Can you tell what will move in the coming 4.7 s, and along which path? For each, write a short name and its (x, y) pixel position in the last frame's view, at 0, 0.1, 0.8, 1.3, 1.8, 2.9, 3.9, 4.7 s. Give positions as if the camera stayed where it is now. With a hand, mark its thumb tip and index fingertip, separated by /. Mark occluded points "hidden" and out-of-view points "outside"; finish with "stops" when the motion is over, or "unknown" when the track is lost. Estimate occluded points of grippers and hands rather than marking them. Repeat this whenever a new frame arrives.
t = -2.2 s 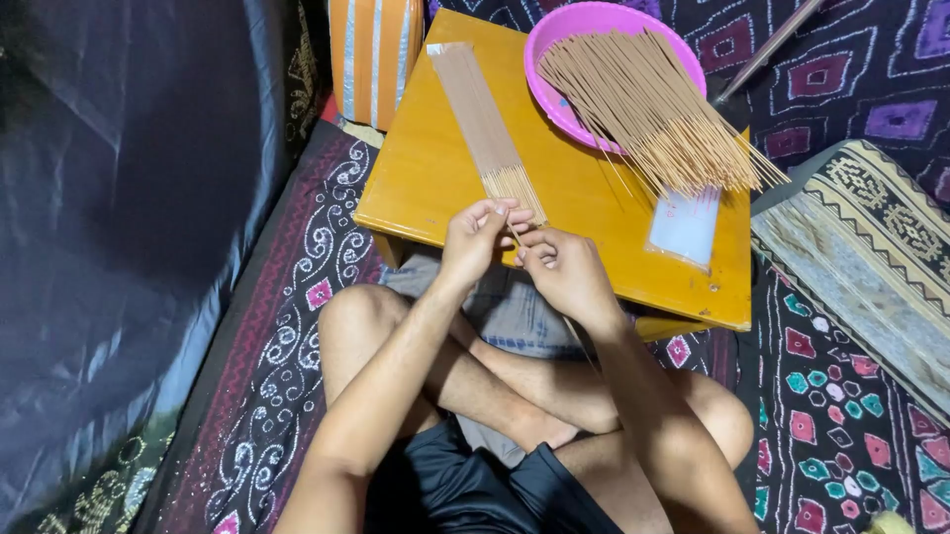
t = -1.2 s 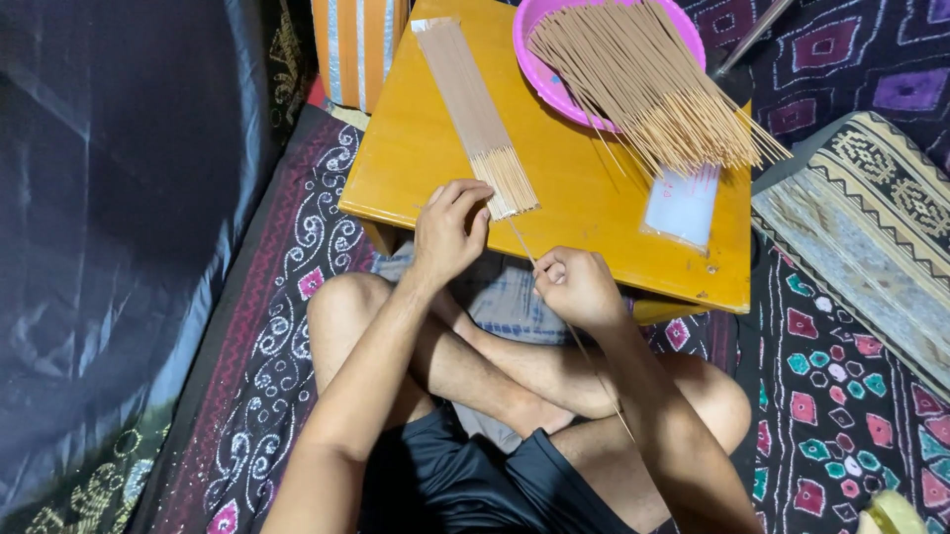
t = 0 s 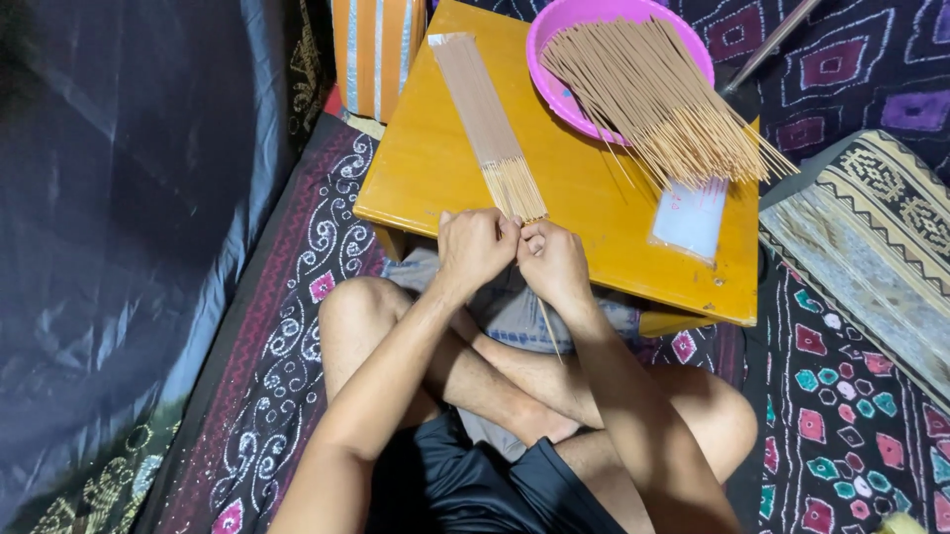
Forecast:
thin brown incense stick: (540, 298) (541, 299) (550, 284) (541, 262) (531, 244) (516, 211) (503, 176) (497, 157)
left hand: (514, 224)/(501, 240) (516, 223)/(502, 239) (524, 221)/(512, 240) (523, 224)/(511, 237) (500, 181)/(486, 196) (498, 180)/(484, 145) stops
right hand: (521, 241)/(519, 237) (524, 243)/(518, 237) (534, 260)/(535, 255) (532, 250)/(532, 246) (535, 255)/(534, 249) (537, 265)/(539, 260) (523, 236)/(526, 240) (527, 232)/(529, 237)

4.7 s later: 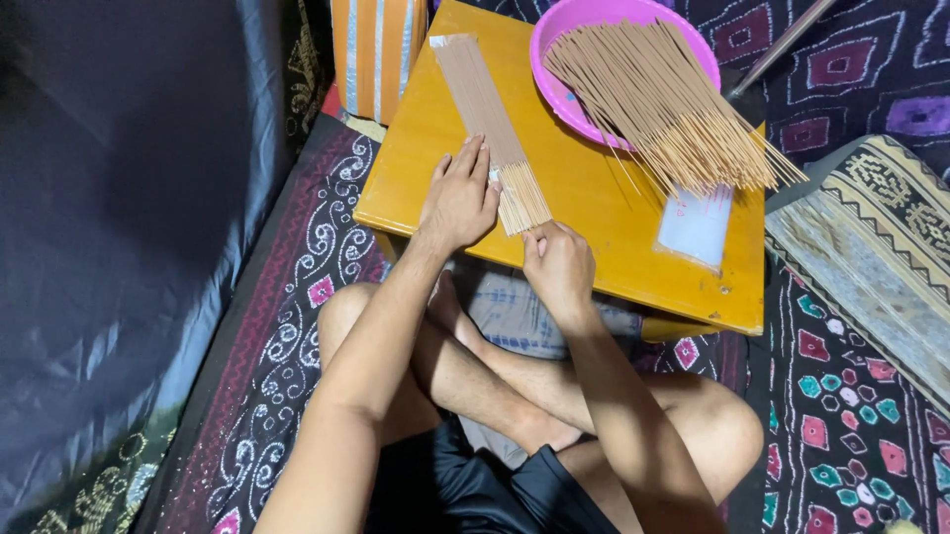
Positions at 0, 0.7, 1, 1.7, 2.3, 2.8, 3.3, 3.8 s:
thin brown incense stick: (500, 160) (499, 154) (497, 152) (495, 146) (493, 142) stops
right hand: (530, 237)/(533, 242) (528, 235)/(533, 243) (535, 252)/(540, 261) (528, 239)/(534, 242) (531, 235)/(535, 236) (529, 233)/(541, 230) stops

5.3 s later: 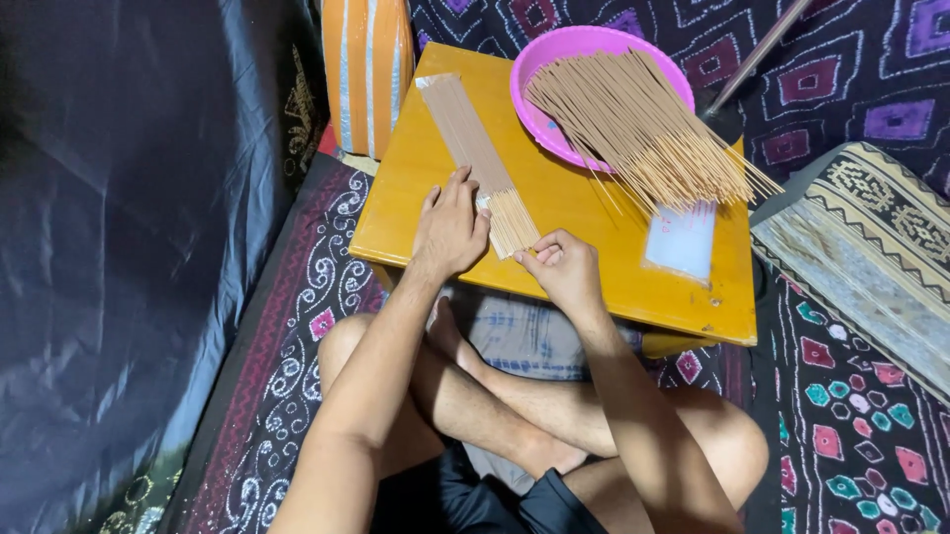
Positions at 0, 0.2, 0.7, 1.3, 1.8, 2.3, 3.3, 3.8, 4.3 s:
thin brown incense stick: hidden hidden hidden (568, 143) (572, 144) (532, 126) (476, 201) (497, 231) (565, 336)
left hand: (488, 212)/(478, 187) (486, 213)/(477, 186) (585, 218)/(584, 224) (594, 202)/(593, 212) (594, 198)/(593, 207) (556, 226)/(560, 220) (490, 216)/(496, 206) (497, 221)/(503, 213) (503, 230)/(508, 218)
right hand: (523, 258)/(537, 250) (541, 254)/(551, 249) (615, 249)/(607, 246) (615, 253)/(605, 249) (621, 243)/(607, 244) (575, 258)/(567, 250) (541, 299)/(534, 292) (544, 303)/(535, 295) (528, 284)/(521, 277)

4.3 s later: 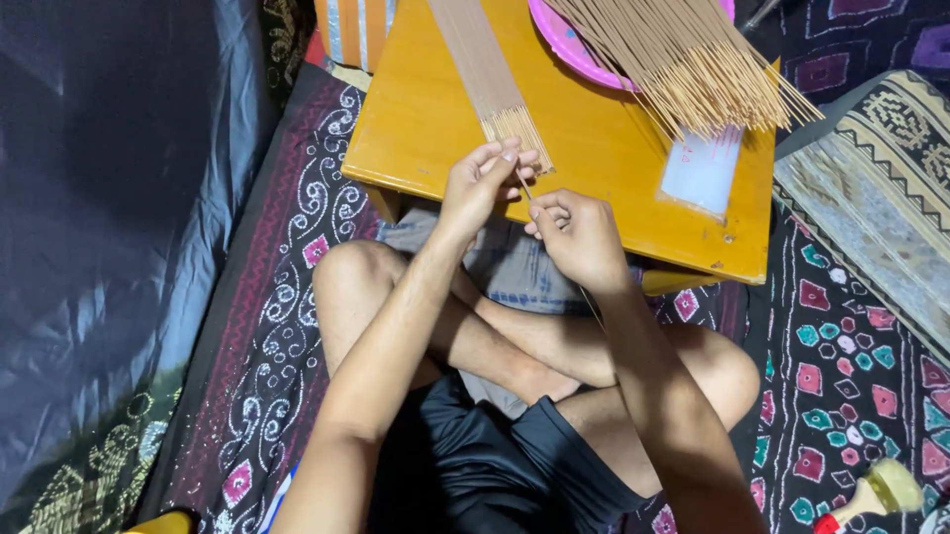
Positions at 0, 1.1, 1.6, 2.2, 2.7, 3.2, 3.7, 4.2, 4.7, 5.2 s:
thin brown incense stick: (572, 268) (591, 308) (582, 309) (555, 290) (550, 267) (553, 261) (549, 246) (537, 216) (529, 207) (524, 186)
left hand: (512, 152)/(518, 140) (490, 161)/(497, 135) (496, 167)/(494, 153) (521, 183)/(510, 197) (528, 183)/(517, 200) (525, 180)/(514, 197) (525, 184)/(514, 197) (491, 129)/(479, 103) (497, 138)/(487, 104) (495, 140)/(486, 105)
right hand: (537, 212)/(529, 205) (542, 224)/(545, 232) (529, 207)/(532, 213) (522, 206)/(527, 201) (538, 232)/(533, 226) (541, 235)/(537, 227) (536, 218)/(536, 208) (533, 209)/(532, 202) (523, 199)/(523, 193) (535, 220)/(535, 216)

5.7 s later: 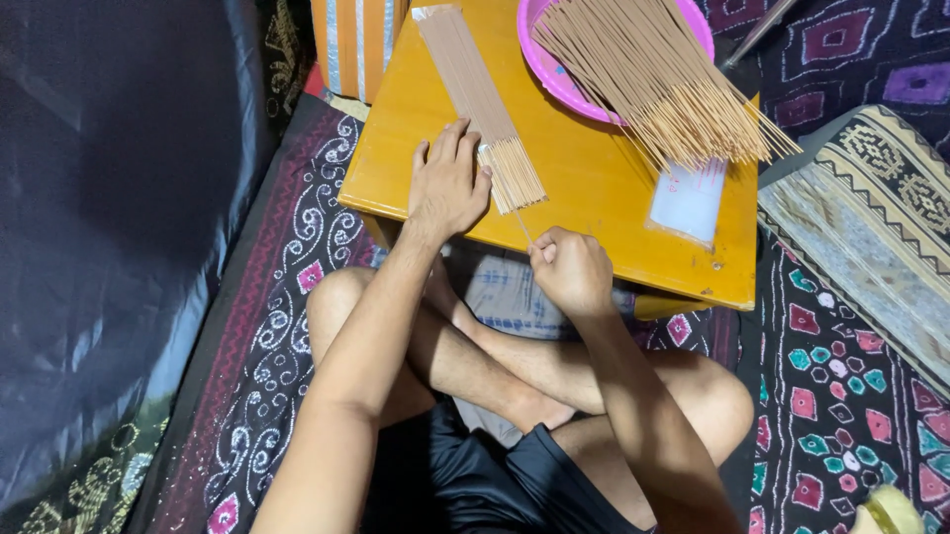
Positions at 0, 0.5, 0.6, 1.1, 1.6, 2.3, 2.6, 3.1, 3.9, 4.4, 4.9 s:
thin brown incense stick: (506, 188) (497, 166) (495, 162) (486, 135) (482, 124) (480, 120) (479, 115) (479, 114) (477, 112) hidden hidden
left hand: (487, 171)/(479, 138) (487, 170)/(478, 137) (488, 170)/(479, 138) (488, 172)/(479, 138) (488, 172)/(479, 139) (487, 173)/(480, 140) (489, 173)/(480, 140) (488, 172)/(480, 140) (487, 172)/(480, 139) (488, 171)/(480, 139) (498, 159)/(498, 142)
right hand: (536, 251)/(538, 248) (523, 239)/(532, 234) (532, 247)/(537, 247) (514, 222)/(523, 224) (516, 218)/(522, 222) (514, 220)/(516, 223) (523, 220)/(522, 216) (520, 214)/(530, 209) (524, 213)/(532, 208) (547, 207)/(554, 204) (630, 186)/(616, 193)

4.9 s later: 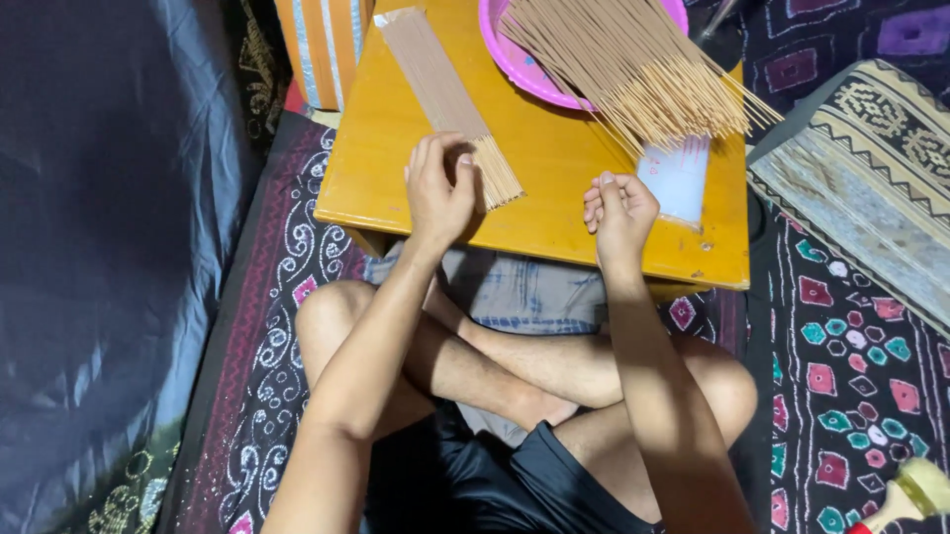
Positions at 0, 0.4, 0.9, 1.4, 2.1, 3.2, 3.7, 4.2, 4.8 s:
thin brown incense stick: hidden (563, 88) (561, 85) (464, 88) (413, 148) (489, 236) (557, 325) (572, 337) (574, 342)
left hand: (468, 160)/(466, 143) (599, 143)/(600, 156) (601, 139)/(603, 150) (514, 185)/(518, 187) (438, 168)/(445, 155) (438, 172)/(447, 164) (463, 188)/(469, 177) (461, 187)/(466, 175) (455, 198)/(464, 192)
right hand: (607, 174)/(594, 182) (633, 178)/(613, 181) (629, 177)/(607, 181) (543, 202)/(531, 197) (513, 258)/(501, 254) (500, 249)/(492, 241) (488, 239)/(481, 231) (525, 258)/(520, 252) (527, 271)/(528, 269)

